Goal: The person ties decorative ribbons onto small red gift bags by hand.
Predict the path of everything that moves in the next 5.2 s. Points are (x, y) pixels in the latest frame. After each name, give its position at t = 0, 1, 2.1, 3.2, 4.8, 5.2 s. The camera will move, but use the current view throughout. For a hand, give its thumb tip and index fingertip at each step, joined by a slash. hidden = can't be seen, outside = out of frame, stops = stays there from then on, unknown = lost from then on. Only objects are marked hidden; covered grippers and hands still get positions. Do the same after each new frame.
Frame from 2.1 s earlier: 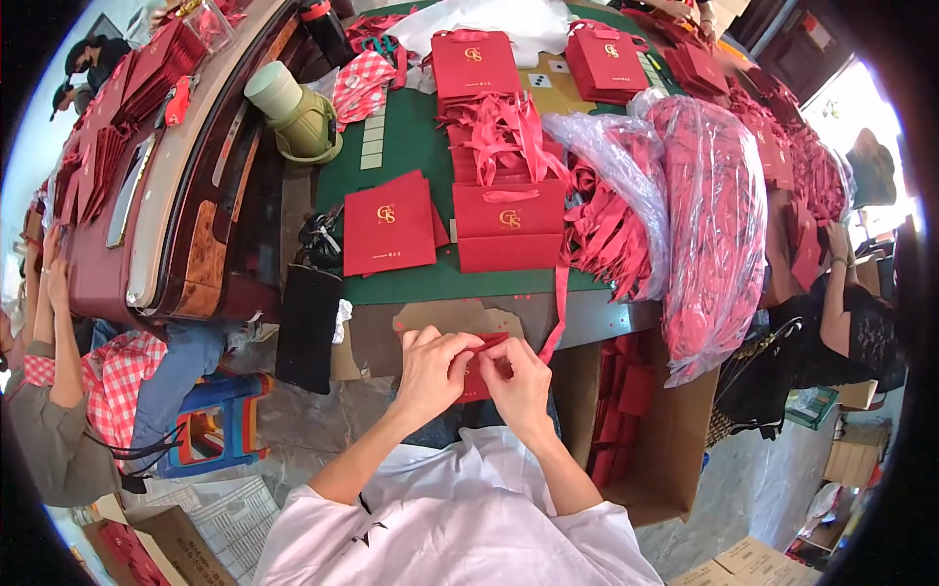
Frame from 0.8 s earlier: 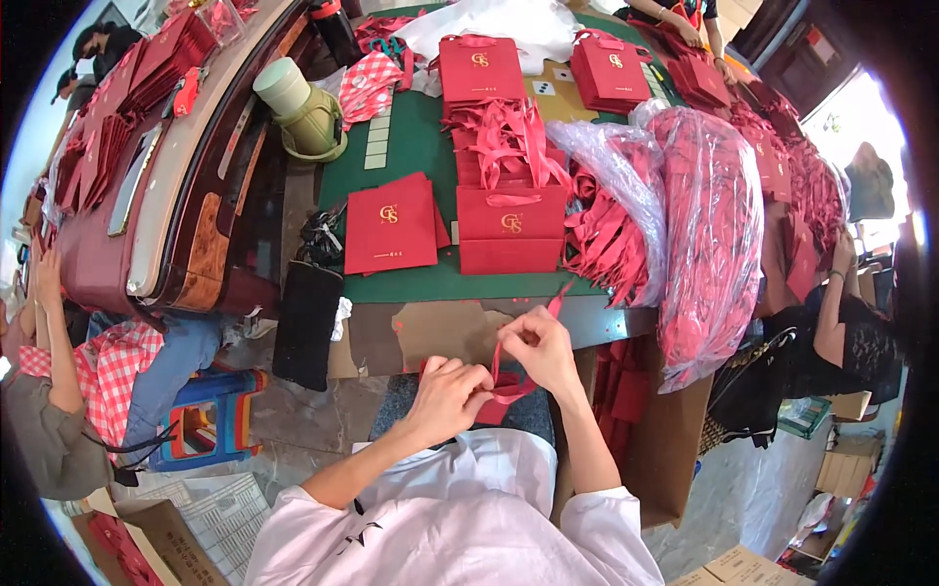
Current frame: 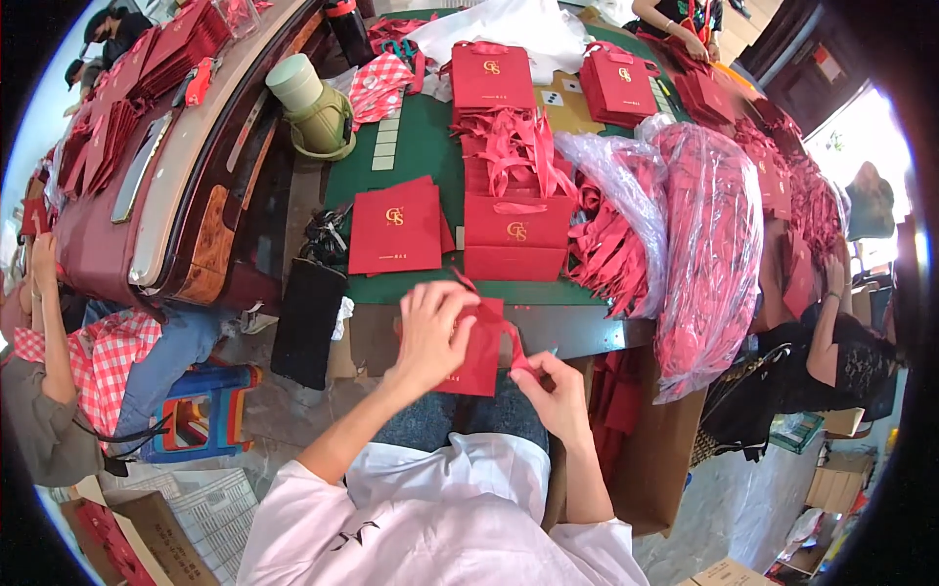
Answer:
red gift bag with gold logo: (464, 347) (448, 339) (471, 364) (481, 361) (484, 377) (482, 378)
red ribbon: (514, 343) (512, 332) (529, 340) (521, 338) (488, 373) (486, 376)
left hand: (472, 321)/(470, 307) (489, 365)/(513, 372) (451, 343)/(449, 314) (455, 342)/(454, 334) (469, 334)/(459, 323) (481, 313)/(474, 307)
right hand: (515, 372)/(521, 371) (505, 393)/(511, 374) (477, 346)/(484, 343) (470, 345)/(480, 348) (505, 301)/(520, 303) (506, 309)/(510, 302)

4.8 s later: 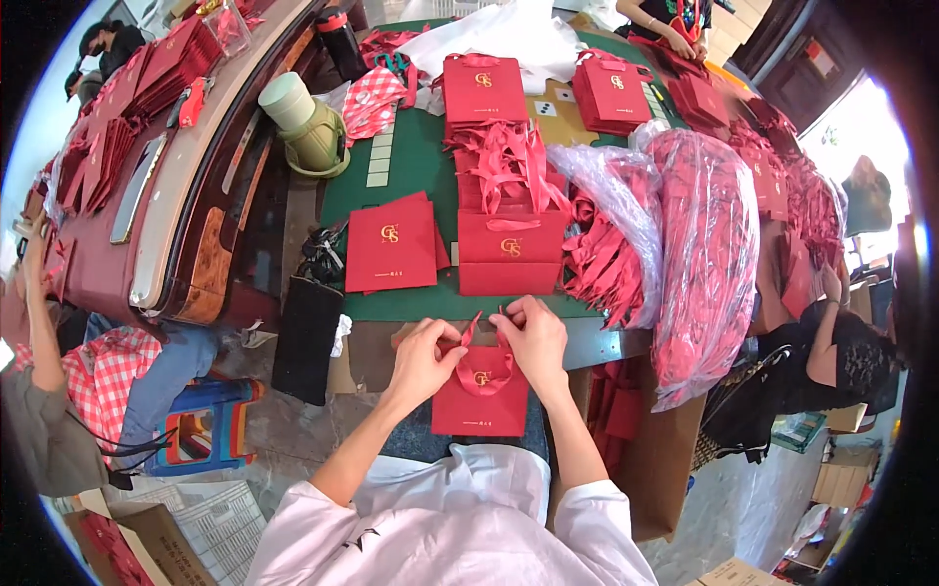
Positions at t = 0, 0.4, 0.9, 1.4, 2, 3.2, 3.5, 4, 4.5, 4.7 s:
red gift bag with gold logo: (480, 391) (478, 392) (480, 392) (487, 389) (485, 428) (485, 450) (466, 415) (464, 375) (444, 359) (441, 360)
red ribbon: (484, 387) (482, 389) (486, 394) (499, 357) (519, 356) (513, 355) (475, 339) (473, 294) (467, 291) (460, 292)
left hand: (464, 349)/(454, 338) (476, 328)/(468, 322) (483, 338)/(482, 339) (471, 378)/(472, 351) (466, 425)/(466, 399) (486, 456)/(495, 420) (456, 411)/(467, 387) (484, 428)/(462, 362) (498, 378)/(479, 350) (489, 377)/(482, 356)
right hand: (500, 316)/(514, 317) (500, 323)/(504, 316) (494, 336)/(489, 331) (517, 337)/(513, 341) (535, 319)/(532, 324) (525, 321)/(521, 321) (527, 325)/(533, 311) (479, 351)/(474, 329) (565, 302)/(575, 286) (545, 324)/(551, 322)

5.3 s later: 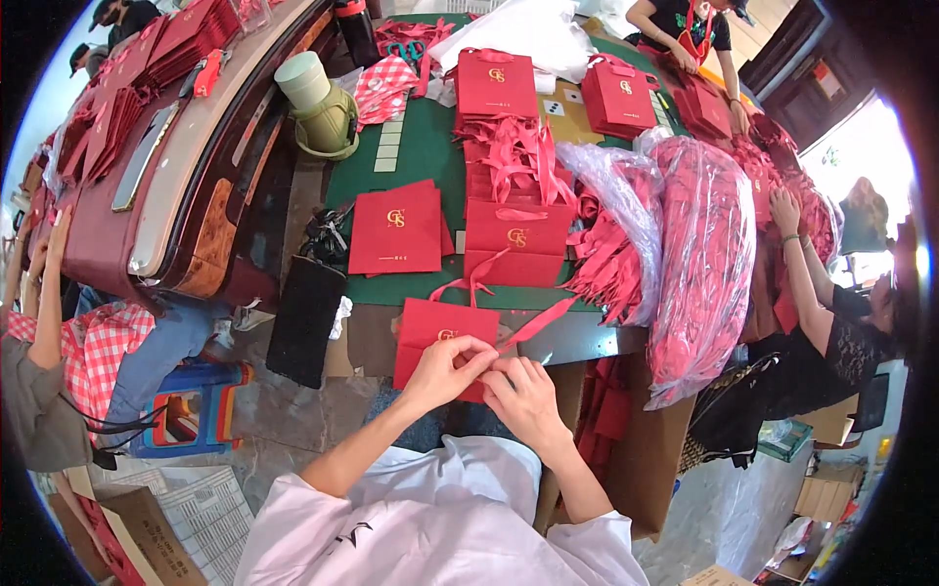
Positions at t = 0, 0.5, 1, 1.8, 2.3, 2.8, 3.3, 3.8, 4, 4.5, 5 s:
red gift bag with gold logo: (445, 346) (445, 346) (461, 359) (463, 357) (473, 366) (461, 366) (471, 361) (483, 348) (472, 342) stops
red ribbon: (469, 278) (469, 278) (473, 281) (475, 289) (477, 295) (477, 307) (470, 295) (469, 281) stops
red ribbon: (534, 324) (535, 319) (551, 319) (545, 323) (556, 320) (493, 389) (507, 375) (517, 324) (514, 336) (518, 360) (512, 326)
left hand: (488, 354)/(490, 349) (488, 356)/(490, 356) (462, 335)/(464, 308) (473, 338)/(476, 330) (476, 345)/(476, 333) (483, 364)/(486, 360) (472, 348)/(468, 338) (483, 324)/(482, 310) (508, 384)/(501, 362) (477, 384)/(481, 376) (456, 341)/(459, 325)
right hand: (490, 391)/(489, 376) (501, 360)/(509, 349) (496, 339)/(494, 329) (483, 342)/(493, 341) (497, 340)/(500, 329) (496, 350)/(495, 349) (519, 334)/(522, 326) (521, 339)/(509, 336) (522, 327)/(511, 317) (532, 330)/(527, 319) (461, 350)/(465, 330)

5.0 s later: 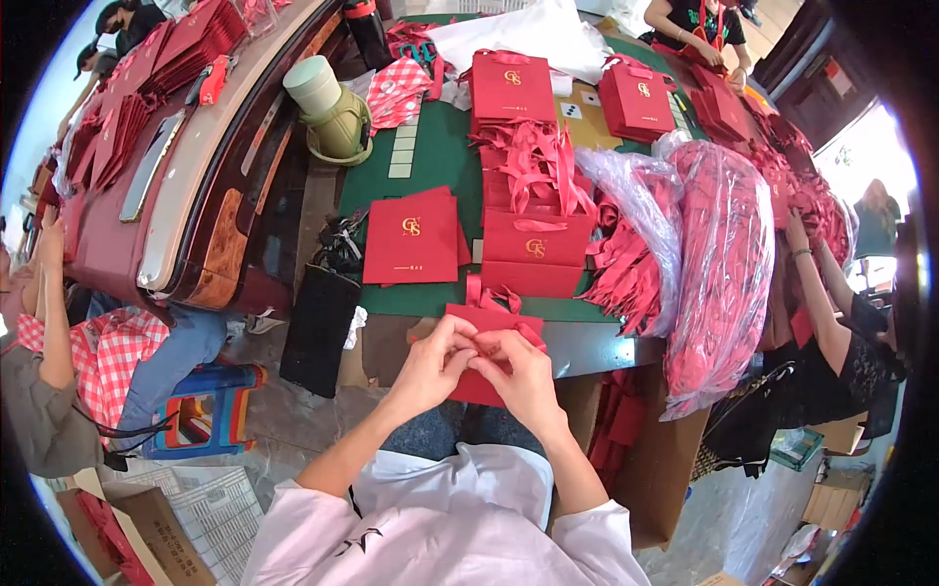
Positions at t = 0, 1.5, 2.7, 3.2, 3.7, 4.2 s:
red gift bag with gold logo: (487, 357) (482, 376) (497, 392) (483, 386) (479, 383) (472, 394)
red ribbon: (489, 294) (476, 310) (484, 338) (479, 325) stops
red ribbon: (528, 337) (531, 344) (508, 391) (503, 377) (496, 381) (493, 391)
left hand: (471, 352)/(473, 336) (457, 344)/(460, 337) (479, 373)/(483, 370) (469, 356)/(467, 351) (483, 337)/(473, 337) (485, 338)/(475, 334)
right hand: (476, 362)/(480, 341) (471, 353)/(481, 350) (499, 326)/(500, 329) (512, 324)/(522, 324) (506, 335)/(510, 334) (505, 340)/(510, 338)

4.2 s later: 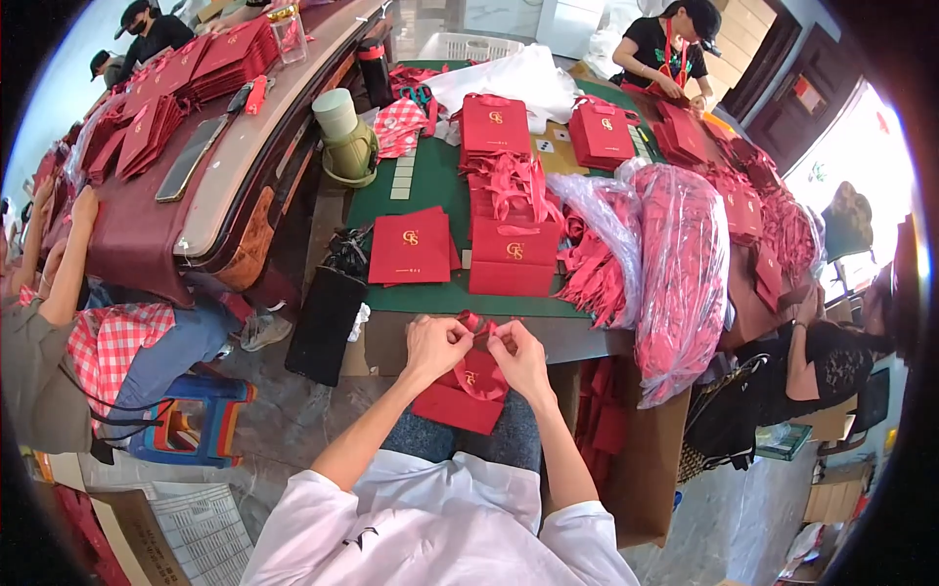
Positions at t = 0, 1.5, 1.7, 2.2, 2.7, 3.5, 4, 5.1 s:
red gift bag with gold logo: (462, 390) (481, 369) (483, 390) (501, 332) (505, 271) stops
red gift bag with gold logo: (409, 248) (409, 248) (409, 248) (409, 248) (409, 248) (410, 247) (416, 348) (465, 375)
red ribbon: (471, 319) (494, 322) (492, 330) (507, 272) (502, 216) (504, 217) (504, 217) hidden
red ribbon: (481, 390) (501, 384) (504, 354) (516, 294) (515, 234) (519, 233) (519, 233) hidden
left hand: (473, 338)/(464, 335) (459, 345)/(457, 319) (468, 376)/(469, 349) (475, 316)/(471, 282) (482, 267)/(464, 241) (413, 290)/(425, 256) (421, 397)/(435, 366) (469, 359)/(467, 341)
right hand: (491, 337)/(496, 336) (519, 327)/(519, 331) (524, 319)/(524, 322) (562, 298)/(560, 291) (541, 325)/(541, 320) (562, 311)/(566, 304) (535, 356)/(541, 350) (483, 354)/(488, 351)

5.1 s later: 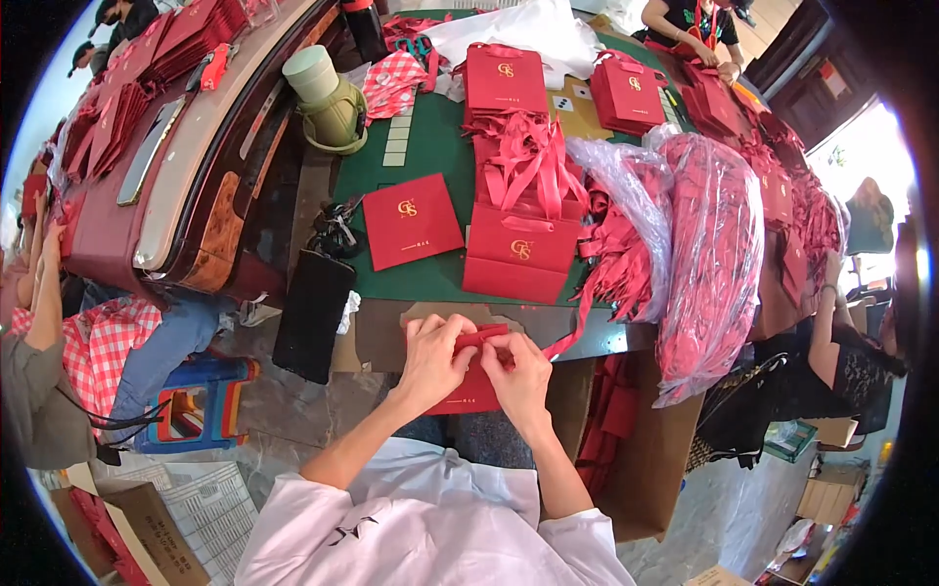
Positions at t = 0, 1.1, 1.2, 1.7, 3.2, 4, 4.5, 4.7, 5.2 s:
red gift bag with gold logo: (467, 375) (478, 382) (479, 382) (481, 381) (484, 372) (484, 372) (498, 347) stops
red ribbon: (574, 331) (530, 383) (530, 383) (518, 360) (532, 332) (561, 315) (548, 316) stops
left hand: (473, 351)/(471, 333) (498, 365)/(501, 359) (498, 365)/(502, 359) (498, 361)/(490, 346) (472, 358)/(467, 340) (475, 316)/(473, 310) (468, 309)/(466, 298) (471, 318)/(470, 305) (471, 312)/(478, 304)
right hand: (488, 347)/(494, 344) (510, 346)/(515, 344) (509, 347)/(514, 348) (528, 316)/(531, 318) (478, 374)/(480, 347) (506, 332)/(515, 326) (498, 318)/(508, 320) stops

